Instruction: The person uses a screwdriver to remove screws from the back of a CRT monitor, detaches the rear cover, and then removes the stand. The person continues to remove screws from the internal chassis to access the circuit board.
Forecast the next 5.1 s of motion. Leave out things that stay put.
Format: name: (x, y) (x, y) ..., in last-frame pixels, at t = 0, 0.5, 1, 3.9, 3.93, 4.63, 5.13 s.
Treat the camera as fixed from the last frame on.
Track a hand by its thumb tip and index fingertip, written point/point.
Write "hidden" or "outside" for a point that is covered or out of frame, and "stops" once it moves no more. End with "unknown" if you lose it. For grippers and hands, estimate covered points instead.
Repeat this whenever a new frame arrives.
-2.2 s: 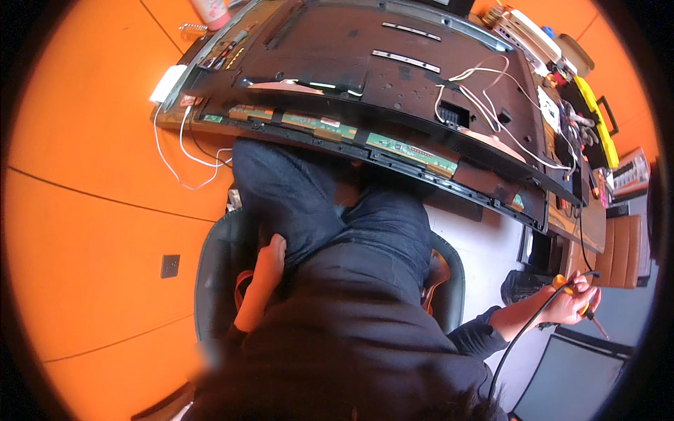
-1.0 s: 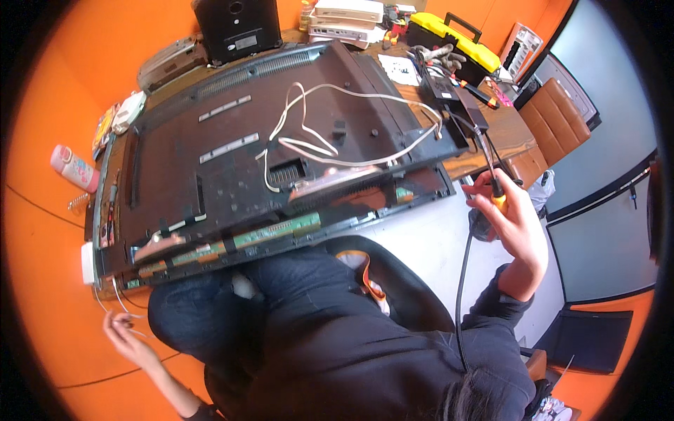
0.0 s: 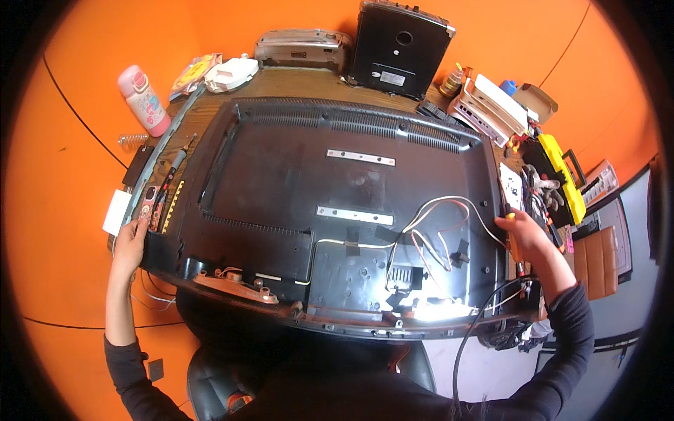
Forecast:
yellow-handled screwdriver: (513, 223) (550, 143) (516, 40) (506, 380) (501, 382) (388, 392) (370, 382)
black plastic rear cover: (348, 210) (333, 131) (298, 33) (482, 350) (479, 348) (424, 351) (412, 345)
left hand: (145, 217)/(149, 233) (91, 190)/(105, 195) (81, 116)/(94, 109) (288, 357)/(301, 300) (276, 351)/(288, 293) (291, 381)/(268, 340) outside
right hand: (496, 218)/(499, 208) (532, 137)/(531, 140) (497, 29)/(498, 27) (503, 377)/(503, 381) (496, 378)/(497, 382) (389, 389)/(390, 391) (381, 381)/(378, 378)

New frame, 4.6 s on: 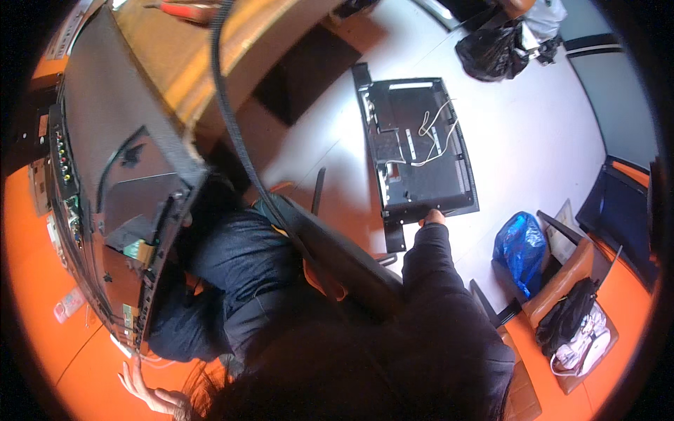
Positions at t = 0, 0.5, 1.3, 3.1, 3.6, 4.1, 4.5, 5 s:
yellow-handled screwdriver: (423, 222) (400, 222) (434, 133) hidden hidden hidden hidden hidden
black plastic rear cover: (418, 147) (404, 149) (395, 142) hidden hidden hidden hidden hidden
left hand: (143, 383)/(127, 367) outside (200, 383)/(182, 369) (220, 284)/(212, 269) (226, 311)/(217, 291) (112, 391)/(98, 387) (116, 394)/(106, 394) (179, 396)/(170, 399)
right hand: (421, 218)/(425, 218) (409, 212)/(405, 211) (427, 122)/(423, 128) unknown

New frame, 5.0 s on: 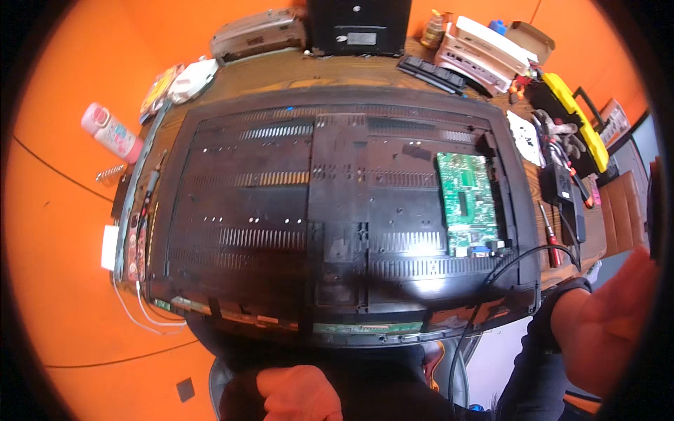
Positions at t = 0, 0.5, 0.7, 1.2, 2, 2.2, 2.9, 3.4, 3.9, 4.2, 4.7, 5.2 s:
yellow-handled screwdriver: hidden (577, 169) (553, 119) (518, 117) (498, 115) (498, 115) (496, 113) (497, 117) (490, 111) (491, 108) (482, 103) (486, 104)
left hand: outside (409, 340)/(407, 309) (406, 339)/(402, 310) (412, 343)/(403, 312) (413, 346)/(407, 315) (412, 345)/(408, 315) (413, 342)/(409, 311) (412, 341)/(408, 311) (348, 338)/(368, 323) (438, 145)/(448, 122) (453, 147)/(446, 140) (452, 139)/(455, 133)
right hand: (579, 270)/(582, 162) (575, 181)/(575, 134) (536, 161)/(549, 84) (498, 122)/(501, 94) (490, 120)/(531, 86) (489, 119)/(529, 87) (488, 117)/(526, 83) (502, 106)/(529, 78) (493, 108)/(512, 75) (501, 103)/(510, 69) (492, 116)/(544, 78) (481, 117)/(529, 75)

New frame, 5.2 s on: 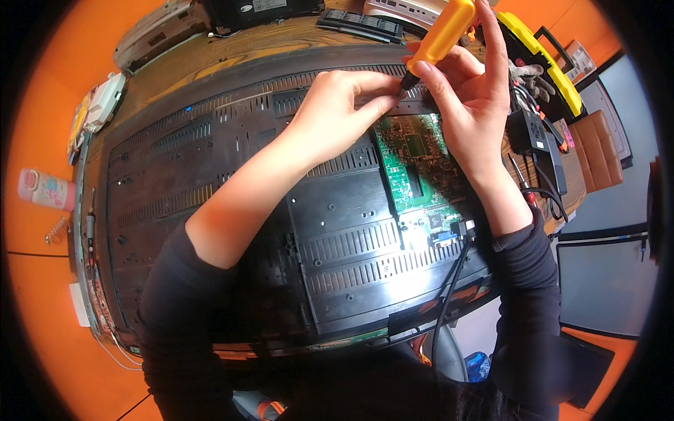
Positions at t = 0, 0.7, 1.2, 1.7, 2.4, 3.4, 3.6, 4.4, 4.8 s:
yellow-handled screwdriver: (432, 47) (441, 51) (442, 53) (449, 60) (499, 55) (484, 58) (472, 64) (492, 65) (490, 67)
small black screw: hidden hidden hidden hidden hidden (322, 55) (318, 61) (302, 83) (288, 86)
left hand: (391, 98)/(395, 90) (390, 107)/(396, 94) (390, 111)/(400, 97) (388, 114)/(394, 101) (381, 120)/(377, 110) (314, 43)/(334, 54) (319, 48)/(338, 64) (310, 52)/(340, 38) (296, 43)/(331, 39)
right hand: (426, 65)/(490, 6) (427, 70)/(447, 21) (430, 70)/(421, 31) (435, 69)/(428, 38) (511, 55)/(504, 31) (488, 57)/(526, 24) (472, 49)/(549, 16) (481, 54)/(539, 7) (478, 53)/(545, 15)

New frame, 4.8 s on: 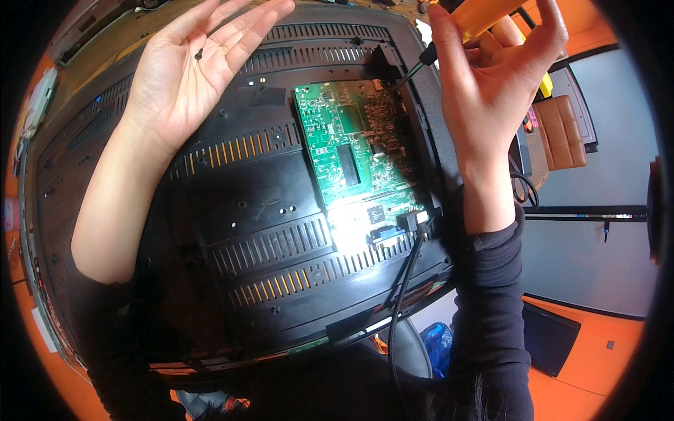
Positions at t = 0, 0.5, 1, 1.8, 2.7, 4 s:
yellow-handled screwdriver: (463, 23) (457, 33) (456, 33) (442, 156) (455, 203) (464, 184)
left hand: (208, 1)/outside outside outside outside outside (379, 245)/(377, 220)
right hand: (449, 5)/outside (433, 14)/outside unknown

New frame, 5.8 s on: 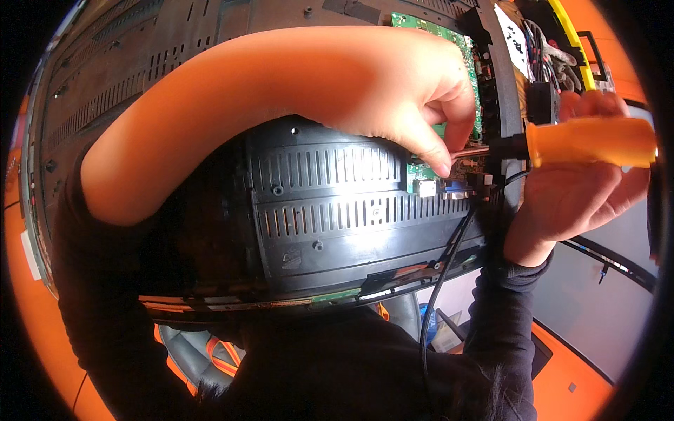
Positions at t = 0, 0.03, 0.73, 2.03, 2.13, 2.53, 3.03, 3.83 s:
yellow-handled screwdriver: (553, 144) (553, 143) (556, 165) (569, 135) (589, 110) (588, 99) (587, 97) (576, 104)
left hand: (436, 168)/(432, 149) (439, 170)/(434, 152) (440, 177)/(433, 157) (409, 167)/(420, 151) (402, 162)/(408, 148) (378, 155)/(389, 148) (373, 153)/(394, 144) (361, 163)/(379, 157)

